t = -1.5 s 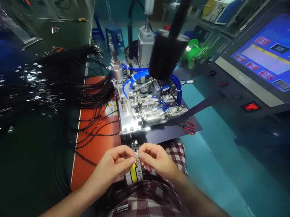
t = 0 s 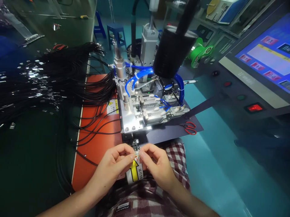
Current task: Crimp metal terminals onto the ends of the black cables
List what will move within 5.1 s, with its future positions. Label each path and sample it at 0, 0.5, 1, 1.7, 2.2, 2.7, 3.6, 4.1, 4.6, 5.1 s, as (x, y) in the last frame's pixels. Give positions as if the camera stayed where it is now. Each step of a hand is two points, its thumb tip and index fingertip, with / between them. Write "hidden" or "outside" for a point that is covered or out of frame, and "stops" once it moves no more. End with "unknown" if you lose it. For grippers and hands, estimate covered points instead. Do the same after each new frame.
black cable with colored wire ends: (88, 160) (88, 163) (89, 154) (90, 155) (90, 155) (90, 155) (89, 155) (89, 155) (90, 155) (91, 154)
left hand: (136, 153)/(134, 160) (137, 154)/(135, 159) (127, 149)/(135, 144) (124, 149)/(136, 140) (123, 150)/(135, 141) (124, 150)/(135, 141) (125, 150)/(135, 141) (125, 150)/(135, 142) (124, 150)/(135, 142) (127, 149)/(135, 142)
right hand: (140, 153)/(140, 158) (140, 151)/(140, 159) (143, 138)/(144, 144) (141, 138)/(142, 143) (141, 138)/(142, 143) (141, 138)/(142, 143) (141, 138)/(141, 143) (141, 138)/(141, 143) (142, 138)/(142, 143) (144, 136)/(145, 141)

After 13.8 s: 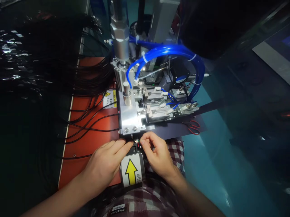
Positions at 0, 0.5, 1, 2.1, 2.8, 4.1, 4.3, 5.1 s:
left hand: (125, 152)/(133, 144) (125, 151)/(133, 144) (124, 151)/(133, 144) (122, 152)/(131, 145) (121, 152)/(131, 146) (116, 158)/(131, 145) (121, 158)/(136, 144) (114, 158)/(125, 146)
right hand: (143, 140)/(142, 144) (143, 138)/(143, 143) (139, 138)/(141, 144) (139, 137)/(140, 143) (139, 141)/(141, 147) (142, 134)/(140, 144) (144, 133)/(140, 143) (140, 136)/(140, 144)

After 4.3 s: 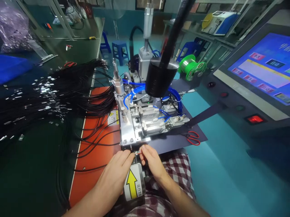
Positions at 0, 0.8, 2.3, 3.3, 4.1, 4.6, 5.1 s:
black cable with colored wire ends: (92, 170) (89, 170) (90, 164) (99, 148) stops
left hand: (124, 168)/(136, 155) (118, 168)/(128, 157) (111, 180)/(114, 161) (81, 215)/outside (140, 169)/(143, 170) (136, 163)/(140, 169) (137, 164)/(139, 167)
right hand: (142, 145)/(140, 154) (139, 148)/(140, 155) (153, 148)/(150, 157) (162, 151)/(161, 160) (145, 168)/(146, 176) (145, 159)/(146, 166) (139, 164)/(142, 167)

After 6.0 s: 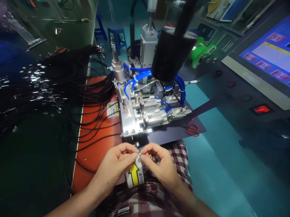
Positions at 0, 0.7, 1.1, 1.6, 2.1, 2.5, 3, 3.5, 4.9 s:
left hand: (140, 153)/(138, 155) (141, 153)/(140, 157) (139, 152)/(138, 159) (139, 154)/(138, 158) (138, 152)/(138, 157) (140, 154)/(137, 159) (140, 156)/(137, 158) (128, 151)/(135, 151) (128, 152)/(136, 145)
right hand: (141, 156)/(142, 155) (144, 155)/(144, 160) (144, 153)/(142, 154) (139, 156)/(140, 157) (141, 156)/(140, 157) (143, 157)/(143, 162) (140, 155)/(143, 161) (140, 144)/(142, 148) (141, 142)/(142, 146)

